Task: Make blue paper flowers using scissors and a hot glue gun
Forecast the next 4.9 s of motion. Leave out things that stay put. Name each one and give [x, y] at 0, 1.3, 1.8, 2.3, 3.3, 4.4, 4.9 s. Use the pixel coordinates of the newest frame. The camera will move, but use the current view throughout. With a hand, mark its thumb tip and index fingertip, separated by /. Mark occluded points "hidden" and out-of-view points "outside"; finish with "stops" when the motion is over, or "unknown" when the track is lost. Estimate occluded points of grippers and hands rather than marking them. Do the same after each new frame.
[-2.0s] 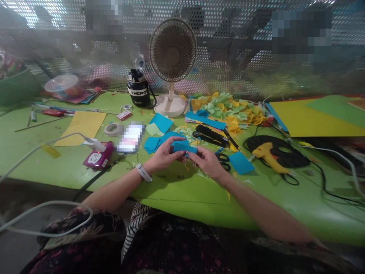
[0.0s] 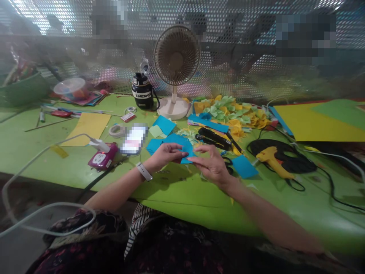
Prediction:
black-handled scissors: [226, 162] [226, 162] [226, 162] [226, 162] [226, 162] [215, 163] [214, 163]
left hand: [187, 154]/[183, 150] [190, 156]/[190, 160] [190, 156]/[188, 160] [194, 165]/[185, 168] [189, 157]/[182, 159] [184, 147]/[176, 149] [185, 147]/[178, 149]
right hand: [192, 161]/[186, 161] [191, 156]/[193, 157] [194, 152]/[198, 155] [193, 156]/[199, 164] [190, 158]/[197, 166] [228, 168]/[226, 164] [226, 169]/[224, 165]

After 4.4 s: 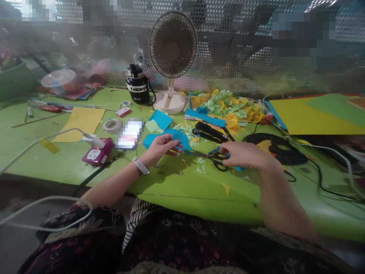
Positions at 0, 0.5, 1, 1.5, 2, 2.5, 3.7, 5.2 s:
blue paper piece: [182, 147] [184, 146] [184, 146] [182, 144] [183, 145] [181, 144] [181, 141] [179, 140]
black-handled scissors: [212, 157] [211, 156] [213, 150] [194, 145] [192, 150] stops
right hand: [225, 161]/[223, 157] [222, 162]/[221, 159] [224, 158]/[225, 154] [191, 153]/[198, 151] [188, 158]/[194, 155] [187, 158]/[196, 155] [188, 157]/[200, 155] [189, 157]/[200, 157]

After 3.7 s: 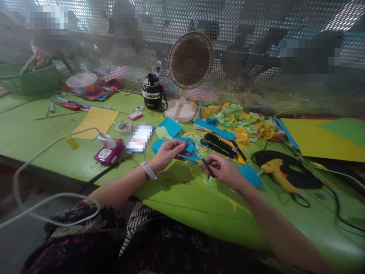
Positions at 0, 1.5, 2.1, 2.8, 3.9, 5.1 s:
black-handled scissors: [204, 161] [206, 161] [216, 158] [208, 156] [216, 156] [216, 156]
left hand: [189, 144]/[186, 148] [190, 145]/[187, 148] [189, 146]/[186, 148] [189, 148]/[192, 149] [195, 160]/[194, 152] [195, 156]/[190, 156]
right hand: [197, 167]/[209, 167] [198, 167]/[208, 169] [203, 163]/[214, 164] [211, 162]/[216, 163] [209, 157]/[203, 153] [195, 161]/[196, 161]

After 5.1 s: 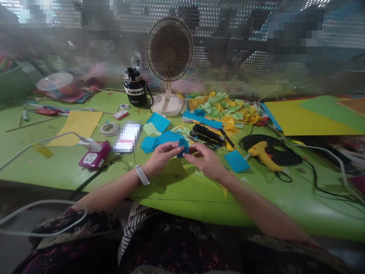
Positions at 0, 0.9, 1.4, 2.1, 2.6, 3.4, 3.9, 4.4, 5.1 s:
blue paper piece: [182, 148] [186, 153] [185, 159] [185, 160] [184, 159] [188, 163] stops
blue paper piece: hidden hidden [151, 143] [155, 142] [152, 140] [184, 155] [184, 150] stops
left hand: [183, 149]/[179, 149] [158, 127]/[158, 127] [155, 144]/[150, 141] [150, 141]/[149, 142] [146, 134]/[144, 139] [182, 148]/[182, 149] [183, 148]/[187, 141] [185, 156]/[187, 140] [185, 155]/[186, 141]
right hand: [184, 154]/[186, 153] [189, 156]/[193, 158] [188, 159]/[192, 161] [188, 159]/[191, 161] [189, 160]/[191, 162] [192, 156]/[183, 157] [190, 154]/[191, 154] stops

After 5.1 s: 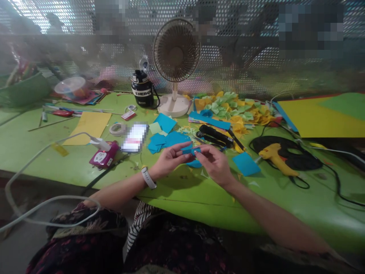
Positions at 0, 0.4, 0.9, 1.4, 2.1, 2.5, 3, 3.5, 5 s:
blue paper piece: [190, 150] [191, 153] [189, 152] [188, 150] [188, 150] [190, 155] [190, 160] [190, 158] [193, 157]
left hand: [191, 156]/[192, 142] [192, 158]/[193, 145] [192, 156]/[190, 145] [190, 153]/[187, 141] [187, 152]/[187, 140] [188, 147]/[186, 151] [191, 156]/[183, 159] [192, 155]/[186, 156] [192, 158]/[192, 159]
right hand: [196, 153]/[198, 154] [196, 151]/[204, 157] [192, 155]/[200, 160] [193, 157]/[200, 161] [195, 155]/[202, 162] [191, 156]/[194, 161] [195, 161]/[189, 157] [193, 161]/[189, 161] [191, 155]/[196, 157]

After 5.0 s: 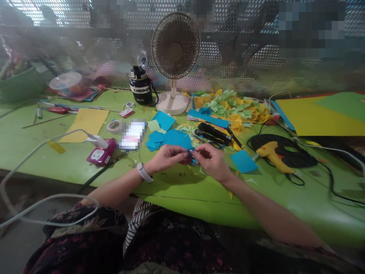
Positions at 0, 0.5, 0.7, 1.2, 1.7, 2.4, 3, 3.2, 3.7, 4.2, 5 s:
blue paper piece: [192, 155] [192, 156] [192, 157] [193, 155] [189, 157] [189, 150] [185, 145] [185, 143] [184, 141] [186, 144] [185, 144]
black-handled scissors: hidden hidden hidden hidden [209, 146] [209, 146] [212, 140] [207, 142] [195, 153] stops
left hand: [191, 156]/[190, 156] [192, 156]/[190, 160] [192, 156]/[190, 160] [192, 155]/[187, 159] [191, 155]/[184, 155] [186, 146]/[181, 147] [184, 140]/[179, 143] [182, 138]/[178, 140] stops
right hand: [190, 153]/[195, 155] [192, 151]/[200, 161] [190, 153]/[200, 163] [190, 153]/[197, 160] [190, 154]/[196, 161] [212, 152]/[215, 150] [214, 148]/[219, 147] [204, 148]/[210, 146] [189, 161]/[196, 158] stops

